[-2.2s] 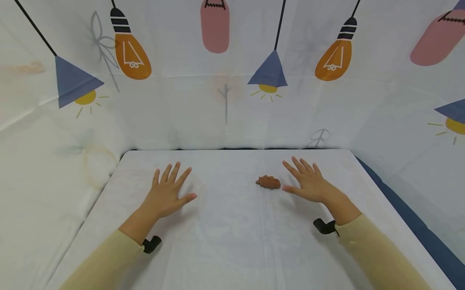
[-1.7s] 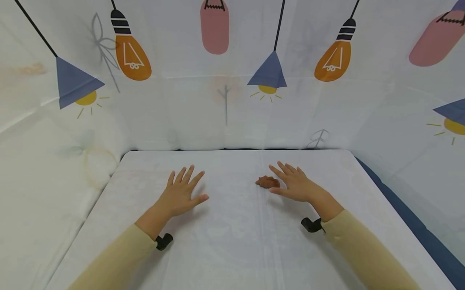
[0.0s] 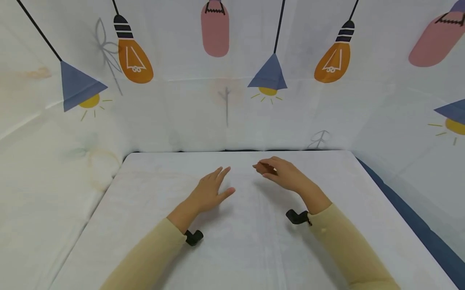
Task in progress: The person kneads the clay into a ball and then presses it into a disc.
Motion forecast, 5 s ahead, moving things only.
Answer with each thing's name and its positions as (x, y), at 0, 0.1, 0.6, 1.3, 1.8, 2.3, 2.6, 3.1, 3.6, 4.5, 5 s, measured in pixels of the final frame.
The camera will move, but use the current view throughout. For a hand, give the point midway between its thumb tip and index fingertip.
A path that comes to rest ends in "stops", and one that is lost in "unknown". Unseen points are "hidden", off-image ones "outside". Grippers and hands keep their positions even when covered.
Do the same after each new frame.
brown lump of clay: (264, 169) (261, 168) (248, 166) (230, 182) (228, 184) (231, 187) (232, 188) (236, 191) (241, 190) (237, 194) (242, 192)
left hand: (232, 179) (234, 176) (229, 159) (221, 157) (219, 158) (224, 160) (222, 158) (226, 160) (235, 165) (228, 155) (236, 163)
right hand: (262, 171) (259, 169) (247, 166) (228, 182) (240, 159) (238, 147) (238, 153) (243, 156) (246, 152) (238, 161) (252, 152)

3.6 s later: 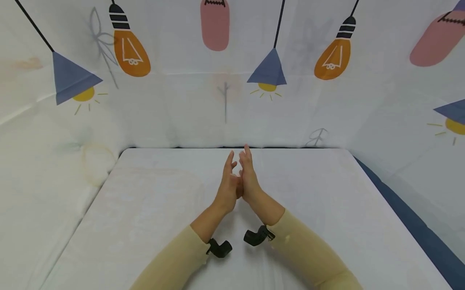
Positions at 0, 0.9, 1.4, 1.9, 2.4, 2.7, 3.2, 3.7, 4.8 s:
brown lump of clay: (239, 187) (235, 191) (240, 189) (242, 183) (239, 183) (235, 184) (236, 184) (240, 182) (242, 175)
left hand: (234, 162) (226, 152) (234, 160) (236, 164) (232, 161) (229, 157) (229, 155) (233, 154) (235, 157)
right hand: (244, 149) (236, 158) (250, 150) (252, 142) (242, 149) (238, 154) (237, 157) (247, 151) (249, 144)

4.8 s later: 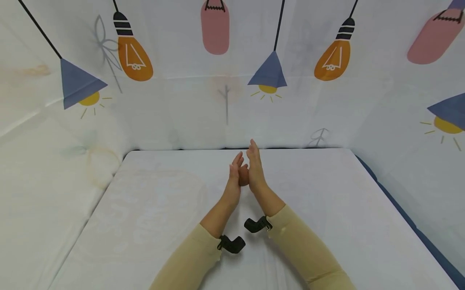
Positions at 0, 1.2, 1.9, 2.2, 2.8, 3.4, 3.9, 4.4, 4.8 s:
brown lump of clay: (244, 176) (246, 180) (246, 177) (242, 178) (238, 181) (245, 180) (247, 178) (238, 183) (239, 183)
left hand: (237, 158) (241, 157) (241, 159) (235, 152) (228, 147) (241, 155) (241, 155) (229, 150) (230, 151)
right hand: (251, 145) (248, 149) (251, 140) (241, 147) (235, 153) (250, 141) (248, 142) (235, 152) (240, 147)

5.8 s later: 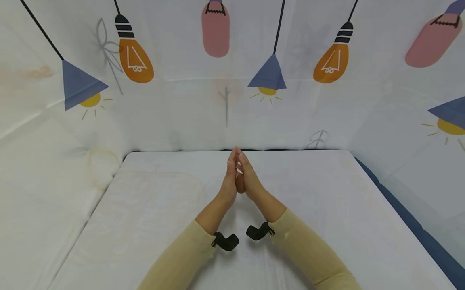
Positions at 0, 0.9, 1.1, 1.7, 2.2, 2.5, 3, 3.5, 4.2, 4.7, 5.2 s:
left hand: (233, 153) (237, 155) (241, 158) (234, 153) (230, 150) (232, 152) (240, 159) (236, 156) (228, 152) (241, 160) (231, 154)
right hand: (239, 151) (249, 145) (252, 144) (242, 151) (238, 154) (244, 150) (251, 142) (243, 149) (238, 153) (251, 145) (238, 154)

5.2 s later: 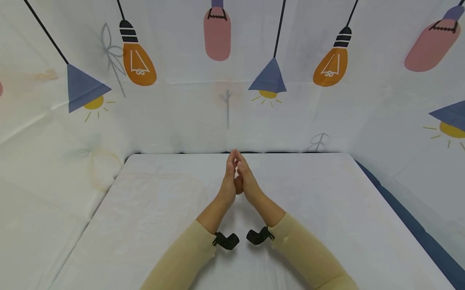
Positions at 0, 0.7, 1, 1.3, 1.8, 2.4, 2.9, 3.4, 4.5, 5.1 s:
left hand: (231, 156) (239, 159) (243, 162) (239, 160) (231, 156) (240, 161) (235, 160) (228, 158) (241, 164) (227, 156)
right hand: (238, 156) (251, 148) (254, 147) (251, 151) (240, 155) (249, 147) (243, 151) (235, 161) (248, 148) (237, 158)

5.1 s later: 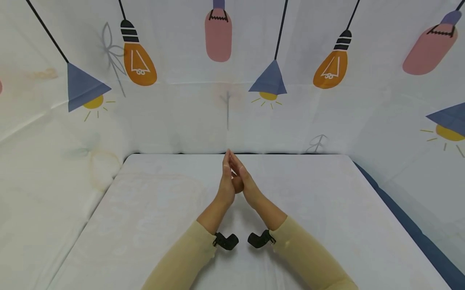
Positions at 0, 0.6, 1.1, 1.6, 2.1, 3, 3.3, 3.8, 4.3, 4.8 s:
brown lump of clay: (238, 184) (239, 185) (246, 184) (244, 186) (235, 188) (244, 186) (242, 187) (239, 189) (245, 189) (246, 189)
left hand: (227, 157) (234, 161) (242, 166) (238, 163) (224, 158) (242, 165) (238, 162) (232, 159) (241, 164) (243, 165)
right hand: (237, 159) (244, 156) (251, 150) (245, 154) (232, 165) (245, 152) (242, 157) (241, 160) (253, 152) (251, 153)

